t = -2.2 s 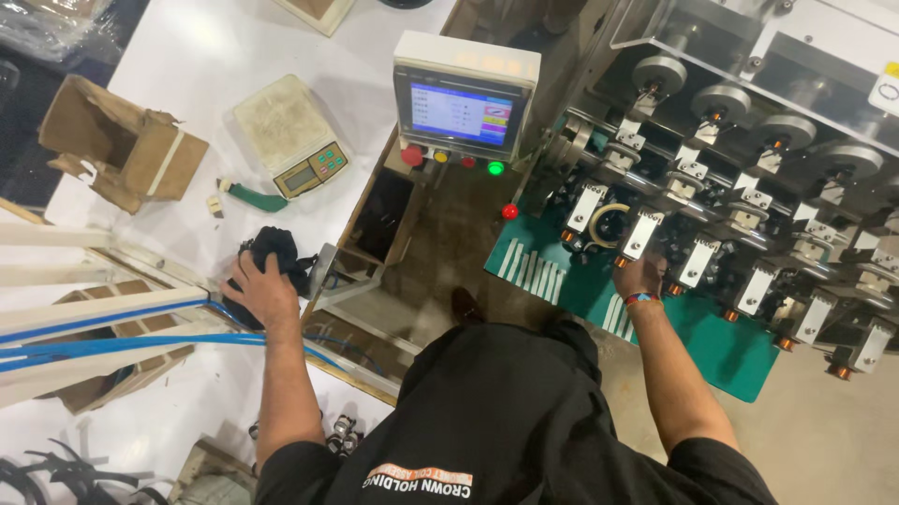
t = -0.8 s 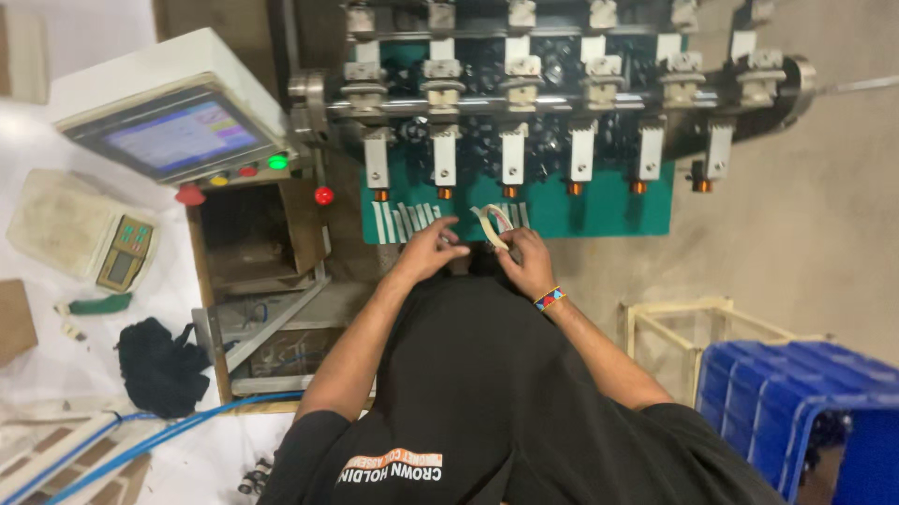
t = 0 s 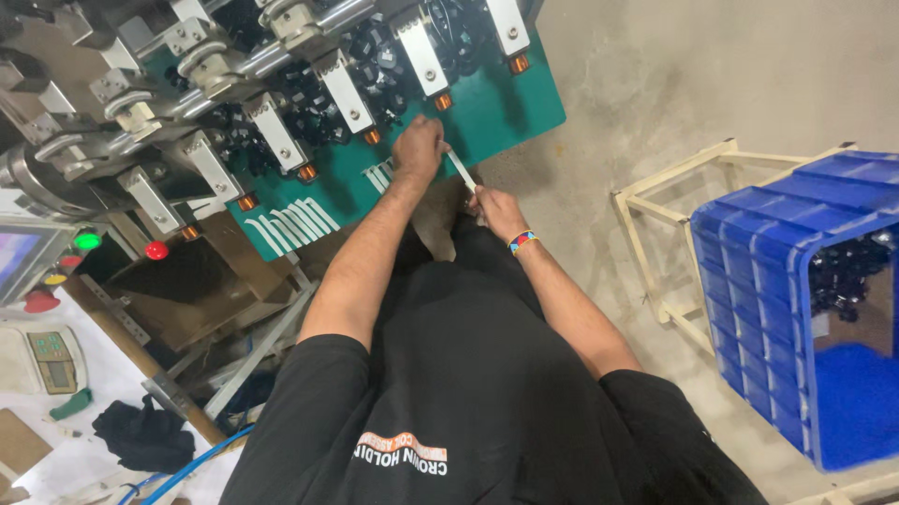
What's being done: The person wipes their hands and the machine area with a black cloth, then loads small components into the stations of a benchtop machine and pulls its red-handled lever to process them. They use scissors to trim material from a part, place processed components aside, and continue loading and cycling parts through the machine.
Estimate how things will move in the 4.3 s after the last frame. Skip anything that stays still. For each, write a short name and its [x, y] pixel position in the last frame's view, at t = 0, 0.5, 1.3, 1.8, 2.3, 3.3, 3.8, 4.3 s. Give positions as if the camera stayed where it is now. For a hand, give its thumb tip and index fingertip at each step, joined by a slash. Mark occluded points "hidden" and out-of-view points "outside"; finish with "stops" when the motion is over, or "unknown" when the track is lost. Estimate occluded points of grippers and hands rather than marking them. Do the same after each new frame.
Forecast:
roll of masking tape: [476, 199] [469, 192] [451, 190] [454, 196] [445, 205] [434, 218] [430, 198] [430, 211]
strip of masking tape: [459, 168] [454, 149] stops
left hand: [459, 136]/[446, 127] [454, 128]/[437, 103] [442, 134]/[425, 115] [436, 140]/[421, 132] [445, 186]/[424, 159] [436, 206]/[420, 194] [398, 144]/[381, 124] [396, 141]/[384, 125]
right hand: [469, 173]/[463, 198] [454, 181]/[464, 201] [440, 166]/[444, 192] [442, 172]/[435, 190] [421, 207]/[426, 198] [409, 220]/[419, 215] [410, 189]/[420, 197] [415, 183]/[410, 201]

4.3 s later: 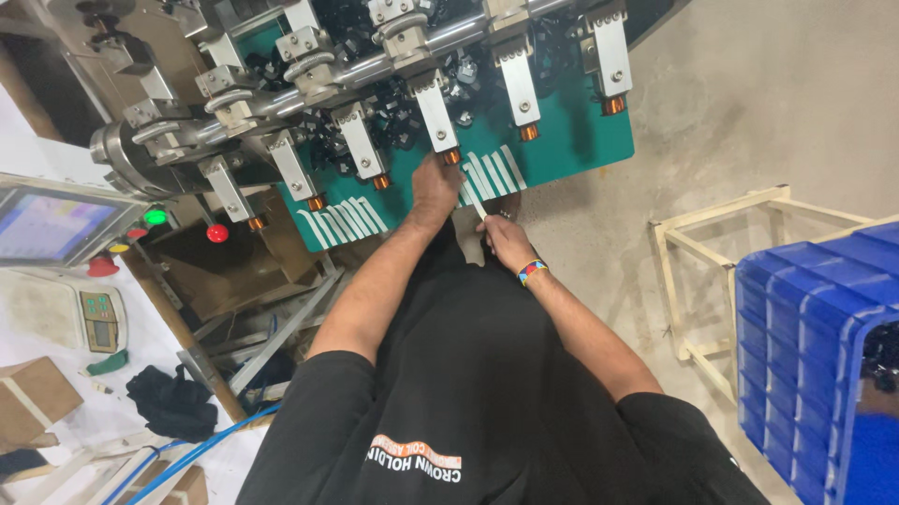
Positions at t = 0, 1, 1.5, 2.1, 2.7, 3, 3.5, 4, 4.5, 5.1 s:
roll of masking tape: [487, 231] [445, 255] [427, 261] [411, 255] [408, 247] [411, 258] [403, 257] [407, 245] [389, 256] [399, 245]
left hand: [466, 159]/[457, 142] [420, 175]/[412, 165] [415, 197]/[402, 189] [419, 247]/[409, 230] [406, 233]/[392, 198] [396, 199]/[386, 189] [401, 244]/[390, 207] [382, 182]/[375, 172] [393, 254]/[383, 244] [372, 196]/[358, 169]
right hand: [478, 202]/[468, 218] [420, 219]/[424, 233] [415, 230]/[410, 243] [388, 259]/[398, 254] [378, 245]/[390, 233] [398, 231]/[395, 246] [380, 259]/[391, 251] [392, 220]/[392, 235] [367, 264]/[378, 255] [379, 237]/[397, 248]

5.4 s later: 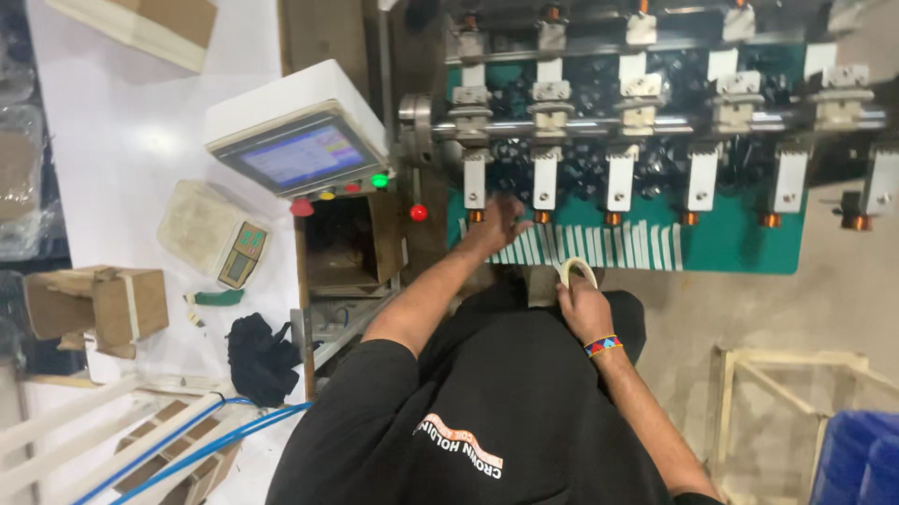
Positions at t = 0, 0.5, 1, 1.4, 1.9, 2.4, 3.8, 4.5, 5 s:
roll of masking tape: [577, 275] [507, 159] [522, 162] stops
black-handled scissors: hidden hidden hidden hidden hidden outside outside outside [820, 97]
left hand: [547, 217]/[534, 198] [495, 300]/[488, 296] [549, 282]/[539, 280] [644, 272]/[635, 271] [736, 277]/[722, 278] outside [824, 36]/[792, 49] [766, 34]/[731, 54] [730, 56]/[701, 65]
right hand: [555, 278]/[561, 277] [515, 180]/[505, 160] [706, 196]/[725, 172] [724, 136]/[742, 146] [719, 204]/[740, 181] outside outside outside [865, 109]/[841, 78]

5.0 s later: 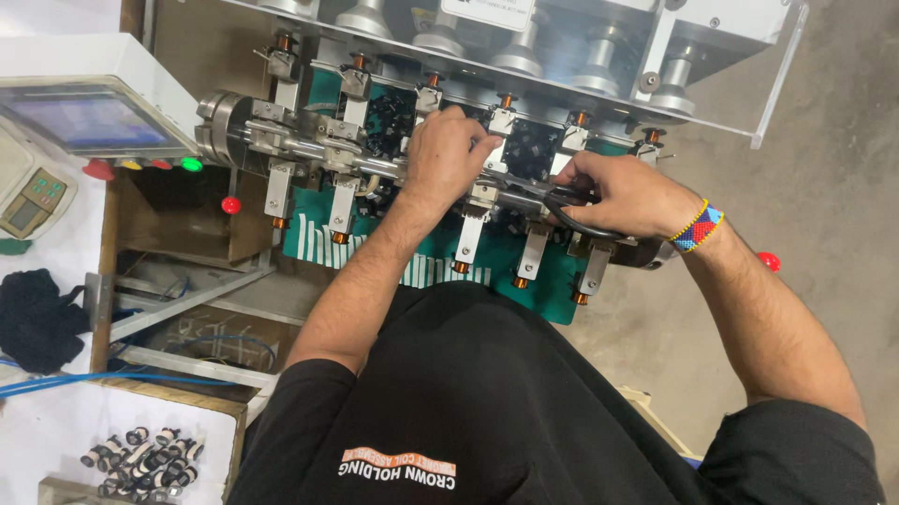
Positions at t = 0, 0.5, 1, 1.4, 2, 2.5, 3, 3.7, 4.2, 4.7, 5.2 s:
black-handled scissors: [545, 196] [546, 198] [522, 192] [478, 181] [409, 165] [427, 175] [325, 147] [435, 315] hidden hidden hidden
left hand: [499, 143]/[481, 142] [497, 139]/[480, 141] [456, 110]/[439, 115] [438, 126]/[428, 128] [351, 98]/[336, 102] [405, 123]/[392, 127] [294, 89]/[283, 91] [267, 87]/[262, 82] [324, 101]/[309, 99] [569, 300]/[610, 291] [545, 285]/[538, 288]
right hand: [564, 216]/[565, 185] [565, 216]/[564, 189] [541, 224]/[543, 186] [499, 196]/[501, 168] [433, 182]/[434, 151] [445, 190]/[442, 155] [334, 162]/[347, 131] [437, 327]/[438, 315] [525, 217]/[536, 191] [487, 325]/[490, 302] [582, 333]/[578, 319]

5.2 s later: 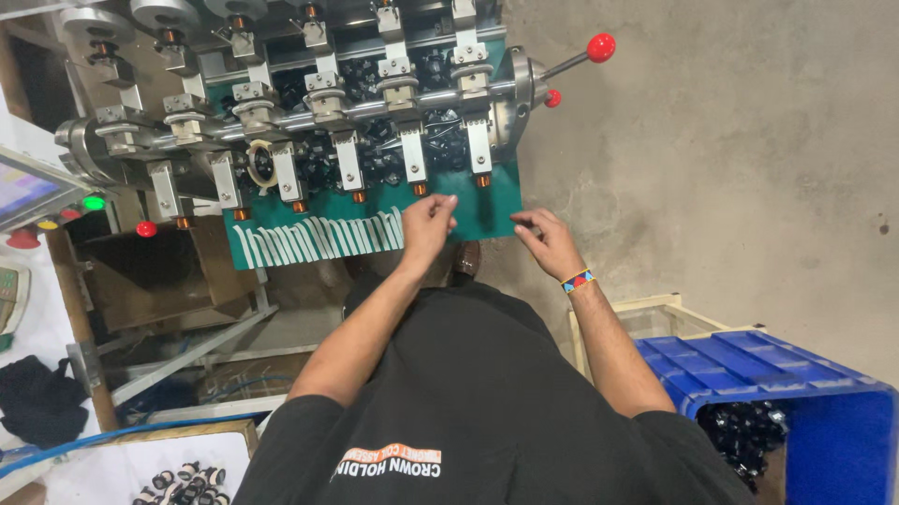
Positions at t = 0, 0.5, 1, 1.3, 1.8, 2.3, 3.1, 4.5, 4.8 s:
copper coil on black bobbin: [482, 180] [486, 183] [372, 263] [328, 238] [323, 241] [357, 241] [350, 241] [469, 197] [467, 195]
strip of masking tape: [424, 224] [424, 224] [424, 224] [424, 224] [424, 224] [381, 270] [361, 240] hidden hidden
left hand: [457, 193]/[456, 200] [468, 234]/[465, 225] [373, 273]/[382, 249] [338, 248]/[340, 225] [335, 252]/[333, 230] [369, 255]/[349, 217] [348, 253]/[358, 232] [415, 186]/[413, 169] [388, 203]/[387, 206]
right hand: [518, 228]/[513, 218] [491, 180]/[481, 199] [394, 244]/[402, 275] [351, 264]/[346, 281] [425, 221]/[431, 200] [384, 258]/[381, 248] [379, 249]/[376, 244] [463, 209]/[467, 190] [448, 227]/[447, 209]

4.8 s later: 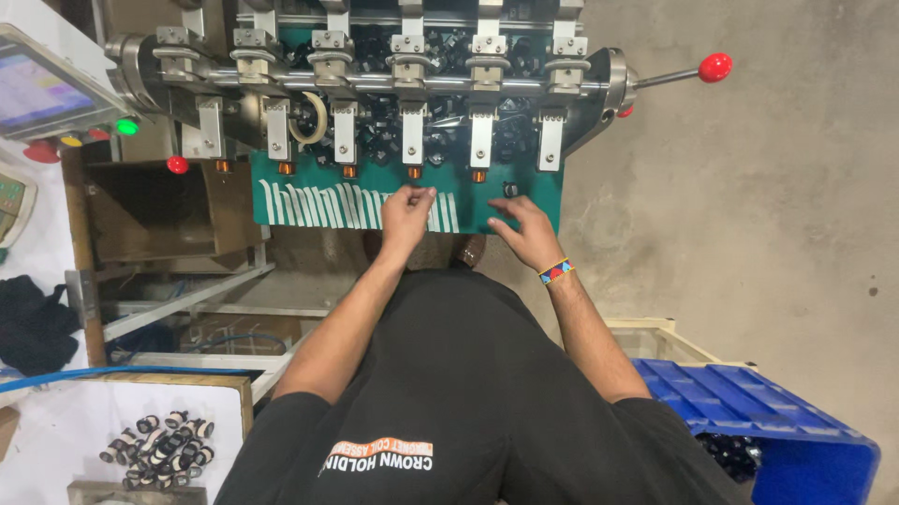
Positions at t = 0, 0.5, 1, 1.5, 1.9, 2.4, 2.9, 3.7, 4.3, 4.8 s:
copper coil on black bobbin: [479, 175] [462, 201] [373, 220] [381, 212] [402, 225] [414, 224] [371, 227] [447, 245] [514, 203] [514, 203]
strip of masking tape: [454, 213] [454, 213] [454, 213] [454, 213] [437, 211] [434, 239] [385, 226] hidden hidden hidden
left hand: [437, 184]/[433, 188] [437, 222]/[447, 203] [383, 230]/[390, 204] [392, 222]/[393, 199] [411, 238]/[403, 210] [416, 232]/[416, 205] [369, 232]/[387, 219] [420, 254]/[416, 225] [385, 181]/[387, 183] [396, 212]/[395, 197]
right hand: [493, 220]/[493, 201] [476, 193]/[467, 218] [409, 212]/[401, 247] [445, 209]/[456, 190] [437, 220]/[436, 217] [437, 238]/[441, 219] [401, 229]/[395, 221] [446, 254]/[458, 240] [469, 226]/[472, 217] [432, 176]/[421, 204]

